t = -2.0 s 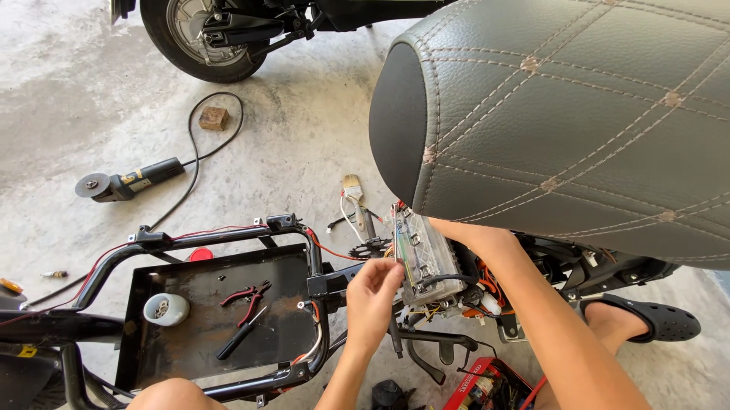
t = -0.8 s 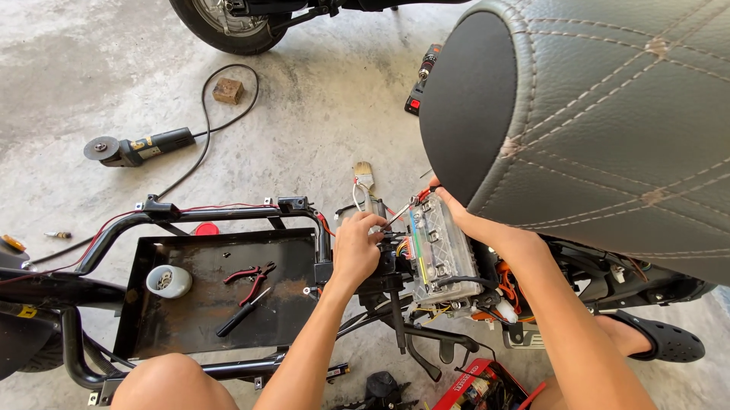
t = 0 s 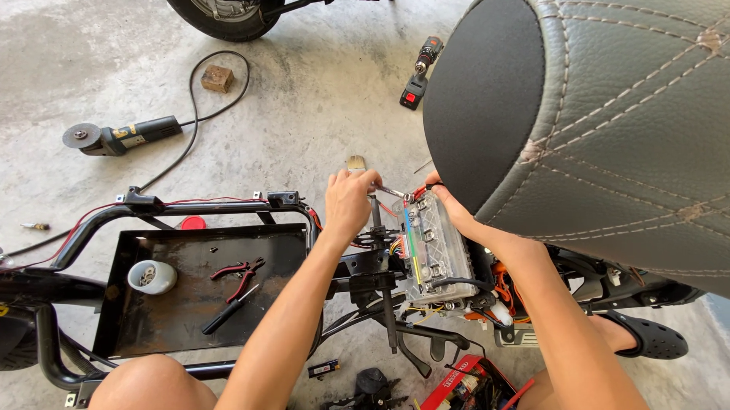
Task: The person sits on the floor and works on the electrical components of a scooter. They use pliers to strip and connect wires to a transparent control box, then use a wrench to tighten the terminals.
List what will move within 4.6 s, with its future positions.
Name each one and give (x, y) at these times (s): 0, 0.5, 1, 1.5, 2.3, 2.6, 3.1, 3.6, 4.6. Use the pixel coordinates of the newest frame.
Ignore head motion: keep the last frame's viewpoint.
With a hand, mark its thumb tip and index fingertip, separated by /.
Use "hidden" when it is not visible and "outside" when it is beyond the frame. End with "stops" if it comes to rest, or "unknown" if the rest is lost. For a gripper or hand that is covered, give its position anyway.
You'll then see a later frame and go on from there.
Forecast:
small silver wrench: (386, 190) (399, 173) (395, 179) (339, 214) (362, 223) (370, 220) (381, 214) (391, 212) (392, 203)
left hand: (366, 190)/(376, 186) (381, 151)/(388, 152) (378, 162)/(382, 155) (361, 226)/(360, 225) (355, 231)/(367, 213) (367, 224)/(371, 228) (381, 218)/(380, 216) (391, 216)/(385, 217) (386, 228)/(386, 216)
right hand: (434, 188)/(429, 187) (432, 190)/(427, 188) (434, 190)/(432, 185) (428, 200)/(435, 184) (414, 198)/(425, 185) (425, 190)/(432, 177) (423, 189)/(419, 185) (420, 192)/(417, 186) (417, 189)/(415, 181)

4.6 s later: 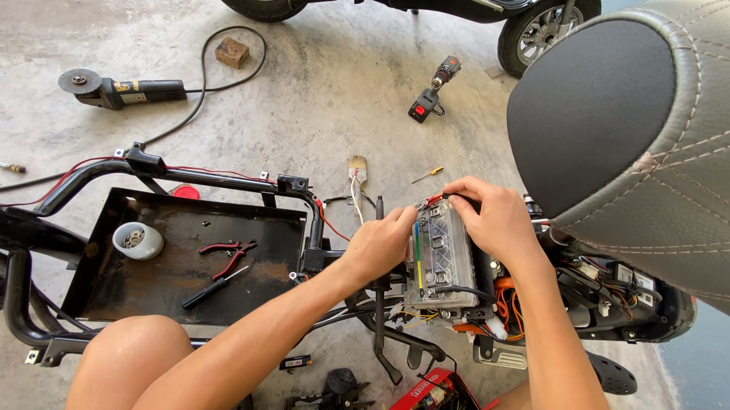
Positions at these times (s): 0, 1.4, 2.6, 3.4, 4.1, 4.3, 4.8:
small silver wrench: (415, 208) hidden (426, 191) (423, 203) (422, 201) (418, 200) (416, 202)
left hand: (404, 232)/(408, 220) (421, 202)/(443, 192) (431, 205)/(423, 220) (421, 203)/(417, 215) (412, 211)/(409, 208) (419, 206)/(405, 203) (417, 212)/(410, 204)
right hand: (451, 198)/(449, 190) (462, 200)/(463, 182) (462, 195)/(461, 183) (461, 195)/(456, 191) stops

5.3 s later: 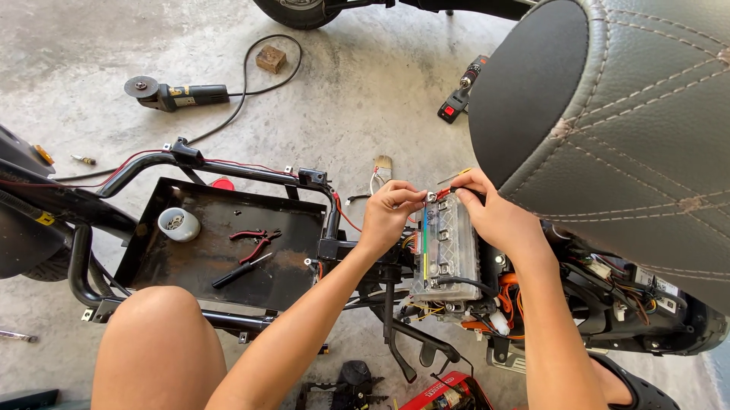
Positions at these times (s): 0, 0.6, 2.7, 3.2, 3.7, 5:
small silver wrench: (420, 199) (418, 198) hidden (293, 297) stops
black-handled screwdriver: (240, 271) (240, 271) (240, 271) (252, 262) hidden (399, 270)
left hand: (420, 203)/(424, 194) (409, 197)/(422, 191) (299, 252)/(298, 249) (247, 266)/(241, 259) (297, 244)/(293, 226) (395, 286)/(397, 273)

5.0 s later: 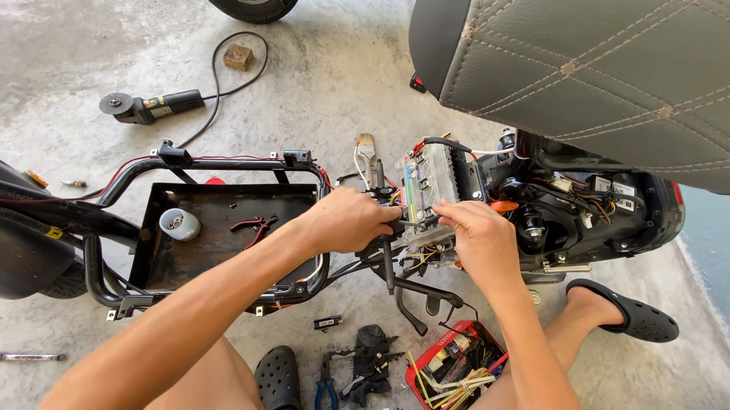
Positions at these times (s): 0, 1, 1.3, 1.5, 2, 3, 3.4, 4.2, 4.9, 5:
black-handled screwdriver: (390, 221) (401, 221) (396, 210) (396, 209) (405, 210) (411, 210) (414, 212) (405, 205) (254, 227) (261, 232)
left hand: (389, 234)/(389, 224) (402, 232)/(403, 238) (387, 230)/(394, 216) (385, 225)/(401, 210) (400, 223)/(410, 216) (390, 210)/(382, 203) (407, 218)/(386, 226) (400, 212)/(389, 203) (258, 238)/(249, 232) (264, 234)/(254, 230)
right hand: (447, 218)/(440, 208) (451, 225)/(448, 207) (457, 334)/(473, 318) (418, 377)/(429, 359) (379, 392)/(378, 393) (383, 390)/(383, 394) (379, 388)/(378, 391) (414, 290)/(422, 272) (415, 248)/(431, 227) (416, 245)/(428, 227)

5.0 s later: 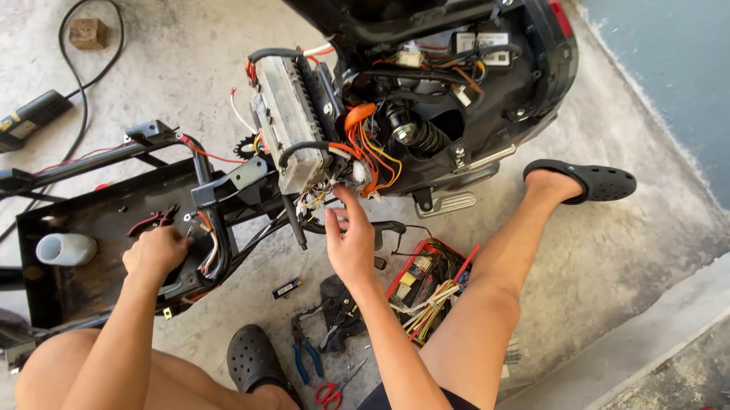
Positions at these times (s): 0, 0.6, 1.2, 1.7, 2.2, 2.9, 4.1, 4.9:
black-handled screwdriver: (182, 241) (186, 260) stops
bundle of thin colored wires with white connectors: (316, 202) (323, 200) (356, 187) (356, 179) (352, 177) (350, 175) (324, 218) (323, 216)
left hand: (189, 242)/(180, 240) (282, 279)/(280, 258) (331, 196)/(321, 189) (316, 187)/(311, 189) (314, 185)/(309, 188) (310, 188)/(304, 187) (270, 284)/(261, 258) (307, 210)/(304, 203)
right hand: (328, 212)/(338, 187) (314, 207)/(328, 185) (330, 206)/(331, 173) (332, 177)/(328, 171) (334, 169)/(329, 166) (332, 178)/(335, 155) (311, 206)/(309, 201) (317, 209)/(315, 200)

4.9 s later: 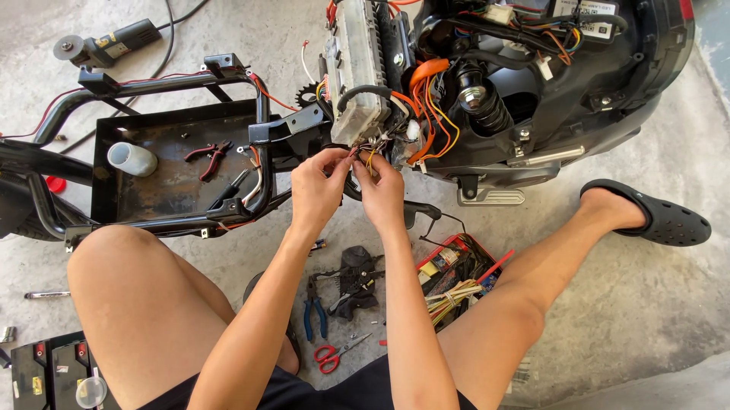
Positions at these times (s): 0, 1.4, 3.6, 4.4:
bundle of thin colored wires with white connectors: (363, 155) (364, 192) stops
left hand: (348, 158)/(347, 152) (308, 234)/(309, 217) (368, 114)/(369, 107) (390, 139)/(395, 143)
right hand: (357, 162)/(357, 154) (311, 385)/(307, 389) (481, 254)/(479, 234) (424, 210)/(429, 185)

